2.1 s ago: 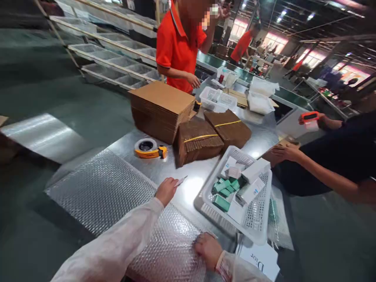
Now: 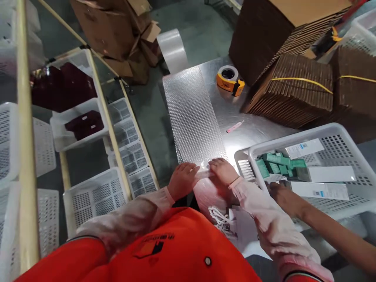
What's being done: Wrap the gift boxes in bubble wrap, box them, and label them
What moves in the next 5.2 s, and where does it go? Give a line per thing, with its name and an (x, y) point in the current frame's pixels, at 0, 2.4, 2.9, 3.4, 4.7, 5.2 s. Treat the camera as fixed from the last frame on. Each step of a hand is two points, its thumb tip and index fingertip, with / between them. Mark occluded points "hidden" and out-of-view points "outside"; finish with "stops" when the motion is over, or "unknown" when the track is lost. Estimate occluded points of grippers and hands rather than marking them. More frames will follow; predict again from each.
bubble wrap sheet: (193, 118) (190, 101) stops
long white gift box: (203, 172) hidden hidden (194, 159) hidden hidden
green gift box: hidden hidden hidden hidden (285, 169) (286, 177)
left hand: (198, 178)/(200, 169) (295, 181)/(287, 167) (304, 177)/(311, 176) (229, 124)/(241, 110) (270, 167)/(269, 171) (272, 175)/(275, 173)

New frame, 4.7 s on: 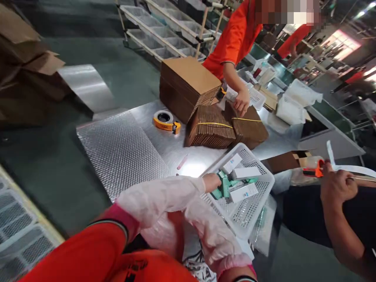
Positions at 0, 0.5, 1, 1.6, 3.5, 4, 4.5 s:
bubble wrap sheet: (122, 155) (122, 155) (122, 155) (122, 155) (108, 142) (104, 136) (108, 139)
long white gift box: hidden hidden (152, 208) (150, 210) (132, 188) hidden hidden
green gift box: (224, 183) (227, 188) (177, 160) (157, 186) hidden hidden hidden
bubble-wrapped bundle of boxes: hidden hidden hidden hidden (136, 187) (140, 180) (135, 176)
left hand: (215, 186)/(216, 189) (219, 191)/(220, 188) (175, 169)/(177, 159) (153, 192)/(157, 186) (149, 185)/(142, 179) (140, 177)/(138, 170) (148, 179)/(136, 160)

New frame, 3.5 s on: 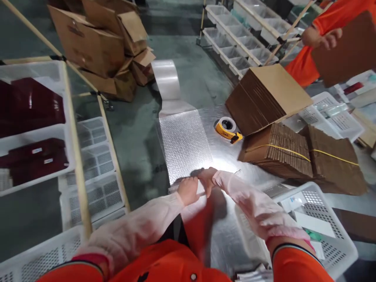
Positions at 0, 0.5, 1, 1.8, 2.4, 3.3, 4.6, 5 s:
bubble wrap sheet: (185, 145) (184, 140) (184, 141) (182, 153) (183, 153) (182, 139) stops
pink utility knife: (232, 178) (232, 178) (232, 178) (232, 178) (232, 178) hidden (166, 163) (191, 138)
bubble-wrapped bundle of boxes: (189, 189) (194, 184) (190, 176) (195, 205) (194, 205) hidden (194, 187) (194, 187)
left hand: (202, 194)/(196, 184) (197, 183)/(193, 173) (201, 187)/(195, 164) (203, 220)/(200, 198) (202, 219)/(200, 199) unknown
right hand: (200, 184)/(202, 179) (202, 179)/(199, 174) (201, 172)/(195, 161) (208, 201)/(202, 190) (213, 215)/(202, 192) unknown

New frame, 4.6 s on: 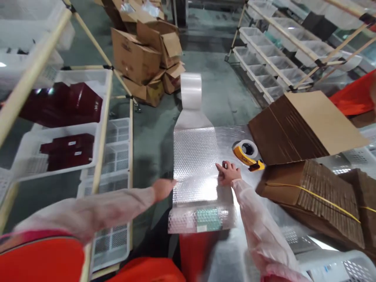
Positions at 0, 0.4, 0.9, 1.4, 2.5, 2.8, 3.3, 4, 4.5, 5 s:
bubble wrap sheet: (196, 166) (196, 166) (196, 166) (196, 161) (199, 156) stops
pink utility knife: (175, 182) (205, 159) (202, 162) (202, 162) (202, 162) (202, 162) (202, 162) (202, 162) (202, 162) hidden
bubble-wrapped bundle of boxes: (201, 219) (201, 219) (201, 219) (201, 219) (192, 216) (198, 215) (207, 231) (225, 243) (238, 218) (237, 216)
left hand: (159, 189)/(162, 190) (200, 161)/(205, 156) (206, 185)/(205, 177) (200, 189)/(204, 179) (186, 174)/(189, 174) (186, 177)/(189, 178) (188, 186)/(194, 183) (220, 235)/(218, 230) (230, 224)/(238, 225) (249, 160)/(252, 157)
right hand: (221, 183)/(216, 164) (222, 183)/(217, 162) (222, 181)/(221, 180) (218, 188)/(216, 181) (212, 227)/(208, 203) (214, 227)/(212, 198) (229, 258)/(227, 222) (226, 244)/(224, 232) (241, 238)/(238, 225) (230, 238)/(231, 228)

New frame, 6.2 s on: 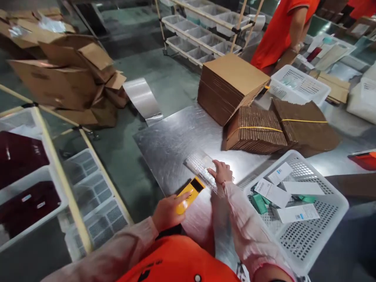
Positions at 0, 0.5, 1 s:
bubble-wrapped bundle of boxes: (206, 170) (206, 168) (205, 187)
yellow tape dispenser: (188, 196) (196, 187) (187, 196)
left hand: (183, 210)/(189, 192) (195, 199)/(198, 184) (179, 213)/(189, 194)
right hand: (209, 168)/(213, 161) (212, 179)/(214, 159) (213, 184)/(210, 176)

